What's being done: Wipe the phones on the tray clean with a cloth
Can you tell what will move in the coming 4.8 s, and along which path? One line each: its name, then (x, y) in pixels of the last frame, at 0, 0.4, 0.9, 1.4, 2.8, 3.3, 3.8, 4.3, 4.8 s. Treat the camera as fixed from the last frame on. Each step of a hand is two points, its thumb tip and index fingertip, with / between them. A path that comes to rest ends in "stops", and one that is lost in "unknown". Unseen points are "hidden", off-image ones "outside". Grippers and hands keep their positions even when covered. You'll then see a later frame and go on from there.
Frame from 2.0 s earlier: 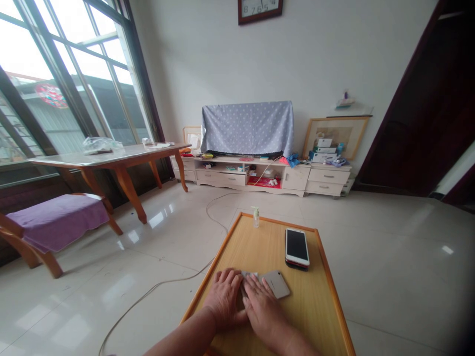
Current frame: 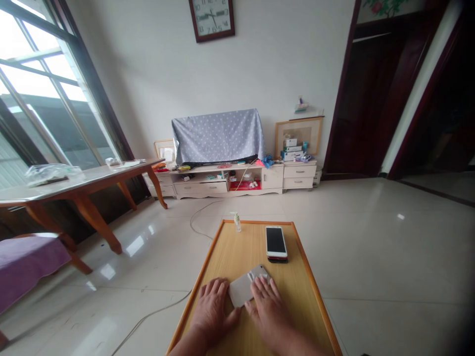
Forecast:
small crumpled white wiping cloth: (255, 279) (254, 272) (238, 282) (233, 283) (247, 268) (245, 276) (249, 288) (250, 289) (250, 296)
right hand: (247, 303)/(250, 283) (249, 291)/(250, 274) (236, 304)/(234, 285) (230, 306)/(227, 287) (241, 285)/(241, 269) (242, 298)/(242, 281) (240, 315)/(239, 294) (253, 314)/(241, 300) (255, 297)/(247, 293)

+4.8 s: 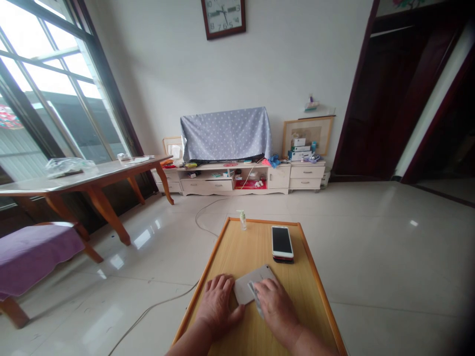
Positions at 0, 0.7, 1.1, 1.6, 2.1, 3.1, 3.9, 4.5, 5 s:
silver-backed smartphone: (254, 286) (251, 285) (254, 284) (251, 285) (250, 285) (248, 287) (235, 300) (219, 304) (219, 302)
small crumpled white wiping cloth: (256, 293) (259, 282) (248, 292) (256, 275) (261, 274) (255, 278) (246, 284) (230, 283) (230, 283)
left hand: (240, 308)/(238, 283) (241, 309)/(238, 284) (241, 307)/(238, 283) (241, 309)/(237, 284) (240, 310)/(237, 285) (238, 311)/(234, 286) (230, 332)/(223, 301) (225, 342)/(219, 291) (223, 329)/(217, 284)
right hand: (261, 294)/(253, 290) (269, 278)/(265, 281) (251, 296)/(247, 291) (252, 290)/(251, 276) (256, 284)/(258, 270) (252, 291)/(250, 278) (243, 299)/(244, 283) (230, 296)/(229, 281) (230, 294)/(230, 279)

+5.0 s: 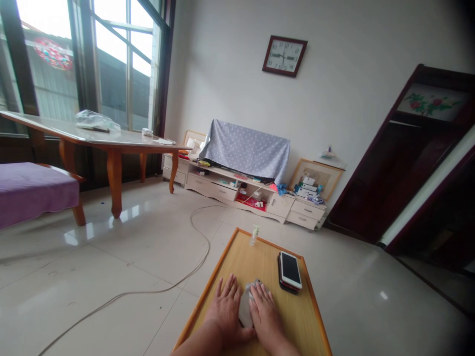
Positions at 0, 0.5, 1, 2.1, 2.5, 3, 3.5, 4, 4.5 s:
silver-backed smartphone: (249, 304) (253, 300) hidden (261, 301) stops
small crumpled white wiping cloth: (252, 290) (258, 285) (259, 282) (262, 303) (262, 314) (256, 311) (253, 305) (252, 300) (253, 289)
right hand: (253, 301)/(251, 286) (258, 297)/(255, 284) (260, 290)/(257, 282) (263, 316)/(260, 302) (260, 327)/(257, 315) (256, 322)/(252, 312) (252, 317)/(247, 305) (254, 309)/(248, 299) (253, 299)/(247, 290)

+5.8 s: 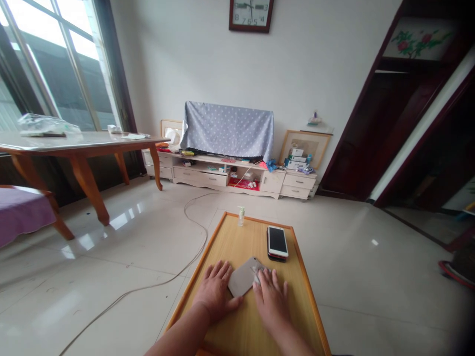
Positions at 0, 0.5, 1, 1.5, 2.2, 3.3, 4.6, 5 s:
small crumpled white wiping cloth: (258, 274) (257, 278) (249, 264) (249, 279) (260, 276) (259, 271) (258, 277) (256, 275)
left hand: (241, 301)/(234, 267) (242, 300)/(235, 266) (242, 299)/(235, 266) (242, 298)/(234, 266) (243, 299)/(236, 265) (241, 296)/(236, 266) (238, 283)/(240, 269) (238, 283)/(241, 269)
right hand: (256, 284)/(257, 271) (259, 288)/(256, 276) (248, 273)/(245, 265) (248, 289)/(244, 277) (262, 287)/(260, 271) (264, 279)/(256, 272) (264, 290)/(260, 279) (261, 289)/(258, 275)

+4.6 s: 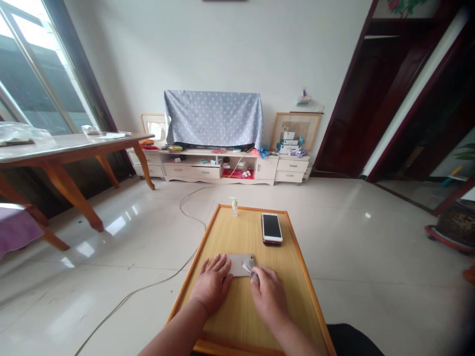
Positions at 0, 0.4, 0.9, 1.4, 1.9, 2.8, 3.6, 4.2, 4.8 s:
small crumpled white wiping cloth: (250, 268) (249, 266) (250, 256) (248, 281) (236, 260) (232, 250) (233, 256) (242, 246) (246, 249)
left hand: (230, 276)/(232, 262) (230, 277)/(233, 262) (228, 276)/(232, 261) (235, 282)/(227, 264) (235, 282)/(230, 263) (234, 286)/(229, 263) (234, 285)/(230, 263) (232, 280)/(234, 268) (234, 293)/(235, 269)
right hand: (257, 280)/(253, 269) (254, 279)/(251, 265) (251, 272)/(247, 264) (253, 299)/(248, 278) (240, 270)/(242, 250) (238, 255)/(237, 241) (241, 264)/(237, 253) (242, 256)/(239, 254) (247, 261)/(243, 258)

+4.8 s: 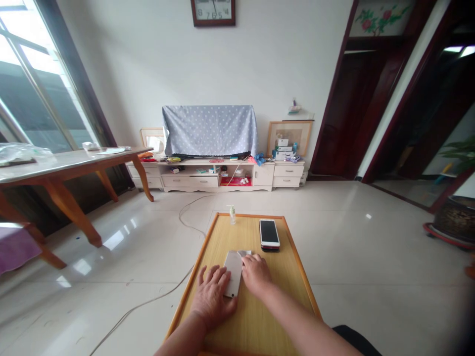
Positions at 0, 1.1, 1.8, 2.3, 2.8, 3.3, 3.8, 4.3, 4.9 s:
silver-backed smartphone: (232, 274) (244, 290) (239, 289) (239, 288) (236, 289) (237, 288) (236, 290) (238, 296) (243, 304)
small crumpled white wiping cloth: (244, 255) (261, 278) (259, 274) (261, 281) (262, 293) (261, 287) (258, 281) (254, 286) (260, 317)
left hand: (233, 299)/(233, 275) (243, 310)/(243, 292) (241, 302)/(242, 288) (241, 301)/(242, 287) (239, 301)/(240, 286) (240, 303)/(240, 288) (241, 306)/(240, 290) (252, 319)/(244, 294) (254, 334)/(250, 309)
right hand: (245, 267)/(241, 265) (266, 286)/(263, 288) (260, 278)/(256, 279) (262, 287)/(259, 289) (262, 301)/(261, 310) (261, 293)/(260, 302) (260, 285)/(259, 292) (258, 285)/(256, 292) (267, 327)/(257, 313)

